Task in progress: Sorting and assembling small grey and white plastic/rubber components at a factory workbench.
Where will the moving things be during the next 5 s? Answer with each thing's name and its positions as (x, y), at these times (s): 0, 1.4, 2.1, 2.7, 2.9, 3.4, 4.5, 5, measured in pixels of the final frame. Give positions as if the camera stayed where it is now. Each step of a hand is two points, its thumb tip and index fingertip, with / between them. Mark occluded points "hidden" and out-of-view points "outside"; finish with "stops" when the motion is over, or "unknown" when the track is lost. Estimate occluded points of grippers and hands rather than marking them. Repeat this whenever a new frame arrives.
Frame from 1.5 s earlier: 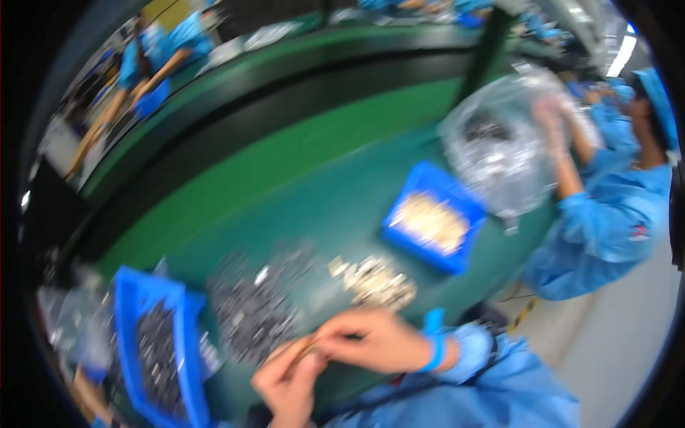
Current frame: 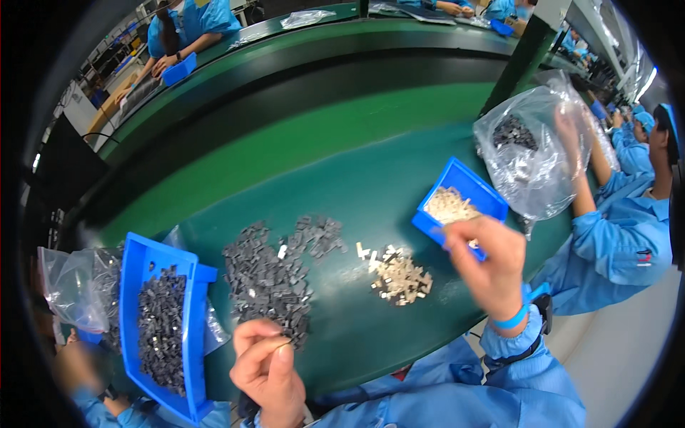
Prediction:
small black adhesive strip: (287, 342) (364, 350) (349, 300) (359, 314) (362, 319) (360, 336) (359, 321) (357, 322)
small grey plastic piece: hidden hidden hidden hidden (365, 328) (358, 343) (355, 334) (353, 333)
left hand: (290, 349)/(286, 340) (356, 359)/(353, 354) (304, 287)/(291, 286) (324, 327)/(326, 318) (344, 334)/(346, 321) (353, 349)/(358, 323) (355, 345)/(351, 322) (354, 344)/(351, 322)
right hand: (455, 237)/(455, 234) (369, 348)/(373, 342) (360, 303)/(361, 297) (348, 341)/(352, 313) (363, 336)/(372, 309) (366, 347)/(366, 326) (366, 328)/(370, 324) (364, 329)/(368, 325)

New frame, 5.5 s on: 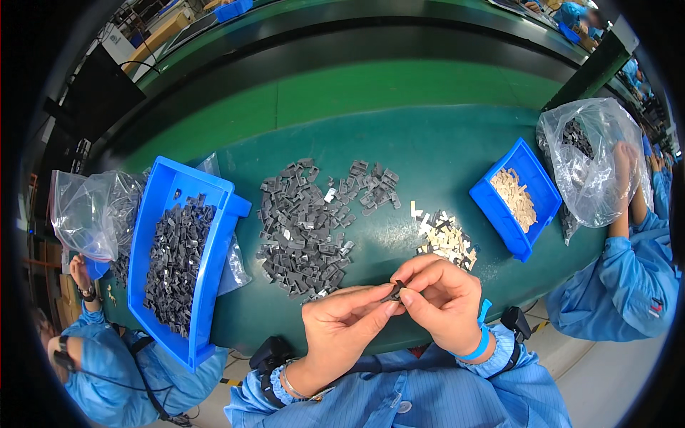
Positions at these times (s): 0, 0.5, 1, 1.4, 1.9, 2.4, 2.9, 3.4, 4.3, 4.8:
small grey plastic piece: (392, 296) (389, 295) (396, 307) (392, 298) (398, 311) (397, 308) (402, 322) hidden hidden hidden
right hand: (403, 293)/(409, 289) (395, 297)/(405, 290) (403, 306)/(409, 297) (400, 302)/(408, 278) (418, 311)/(416, 309) (405, 300)/(408, 302) (397, 335)/(415, 315) (426, 227)/(431, 214) (405, 347)/(398, 313) (422, 344)/(412, 336)

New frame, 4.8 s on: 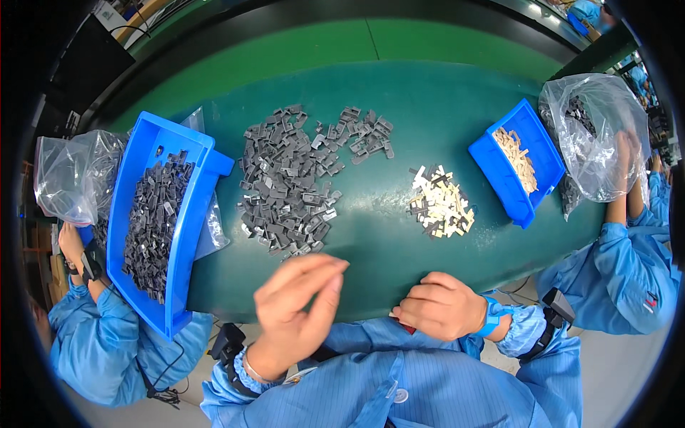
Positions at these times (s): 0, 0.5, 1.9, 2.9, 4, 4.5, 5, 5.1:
small black adhesive strip: hidden hidden (379, 280) (400, 245) (372, 255) (184, 293) (176, 322) (177, 327)
left hand: (335, 279)/(342, 268) (383, 309)/(397, 313) (368, 287)/(382, 288) (387, 252)/(396, 240) (364, 270)/(372, 251) (177, 311)/(182, 296) (171, 336)/(173, 322) (172, 342)/(173, 326)
right hand: (412, 315)/(401, 305) (397, 319)/(388, 299) (543, 166)/(544, 161) (407, 256)/(408, 250) (376, 266)/(373, 252) (373, 250)/(366, 242) (362, 257)/(354, 247) (361, 257)/(355, 251)

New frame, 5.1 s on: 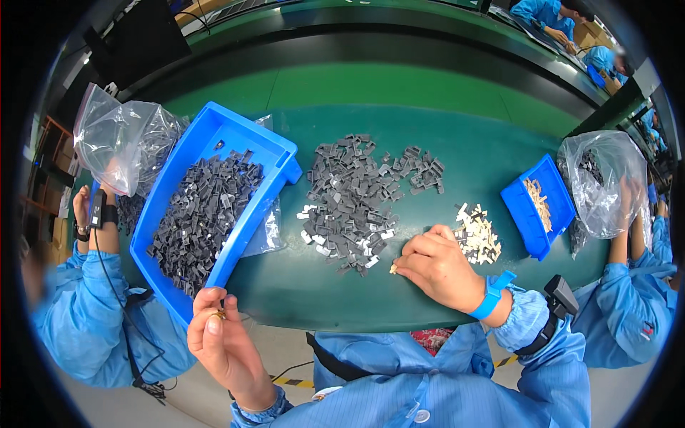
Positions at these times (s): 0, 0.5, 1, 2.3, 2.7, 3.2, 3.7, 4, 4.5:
small black adhesive strip: (221, 311) (216, 315) hidden (386, 325) (396, 322) (439, 250) (447, 253) (452, 255) (461, 258)
left hand: (210, 326)/(216, 310) (210, 326)/(215, 317) (209, 334)/(208, 317) (368, 342)/(384, 342) (379, 339)/(394, 337) (372, 286)/(373, 268) (388, 251)/(384, 248) (371, 238)/(372, 231) (425, 278)/(450, 266)
right hand: (403, 272)/(401, 265) (399, 268)/(402, 266) (397, 277)/(398, 276) (406, 317)/(402, 306) (418, 326)/(418, 317) (450, 255)/(453, 252) (497, 238)/(502, 239) (513, 219)/(520, 214) (449, 297)/(466, 254)

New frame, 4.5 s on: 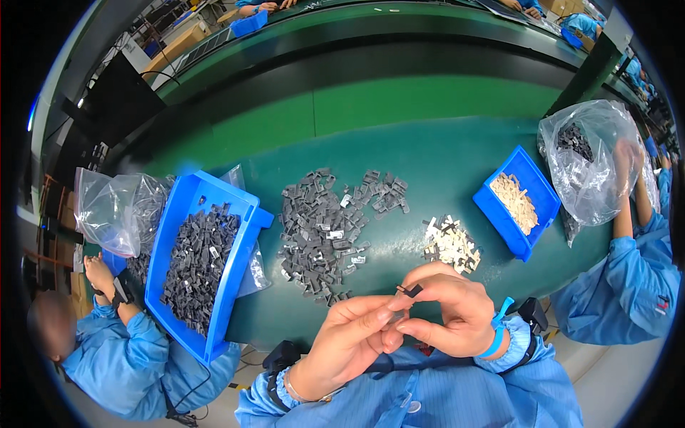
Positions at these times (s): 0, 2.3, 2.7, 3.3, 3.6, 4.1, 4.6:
small black adhesive strip: (410, 290) (473, 326) (437, 303) (435, 295) (433, 297) (433, 297) (431, 302)
small grey plastic piece: (395, 318) (451, 343) (424, 312) (424, 306) (423, 308) stops
left hand: (379, 310)/(407, 295) (432, 352)/(443, 328) (418, 325)/(426, 299) (421, 319)/(426, 292) (422, 321)/(426, 296) stops
right hand: (404, 325)/(411, 288) (474, 342)/(475, 336) (441, 317)/(446, 313) (437, 308)/(443, 306) (433, 314)/(441, 311) stops

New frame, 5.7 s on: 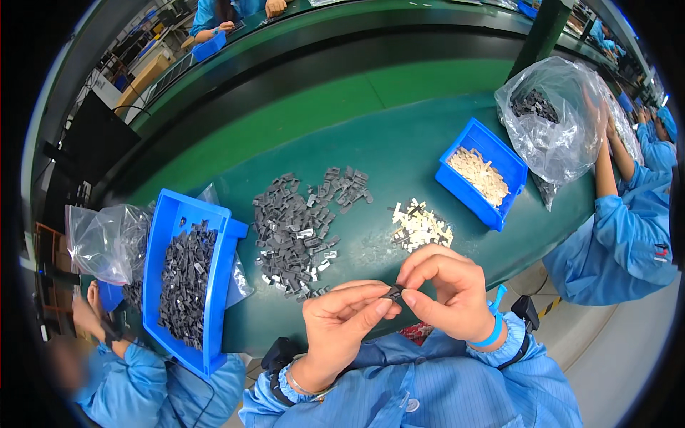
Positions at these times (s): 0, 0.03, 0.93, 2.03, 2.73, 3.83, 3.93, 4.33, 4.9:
small black adhesive strip: (396, 290) (395, 290) (392, 306) hidden hidden hidden hidden hidden hidden
small grey plastic piece: (392, 295) (390, 295) (388, 306) (389, 325) hidden hidden hidden hidden hidden
small adhesive strip with yellow backing: hidden hidden hidden hidden hidden (405, 233) (404, 236) (398, 243) (391, 263)
left hand: (383, 306)/(384, 288) (383, 308)/(383, 289) (388, 314)/(384, 284) (369, 329)/(375, 316) (244, 276)/(225, 249) (393, 248)/(399, 244) (396, 254)/(397, 246) (401, 256)/(399, 237) (384, 269)/(390, 264)
right hand: (404, 297)/(411, 289) (404, 298)/(411, 289) (394, 304)/(403, 303) (384, 339)/(402, 320) (407, 221)/(406, 216) (419, 227)/(419, 220) (418, 227)/(418, 220) (406, 242)/(403, 235) (401, 265)/(397, 252)

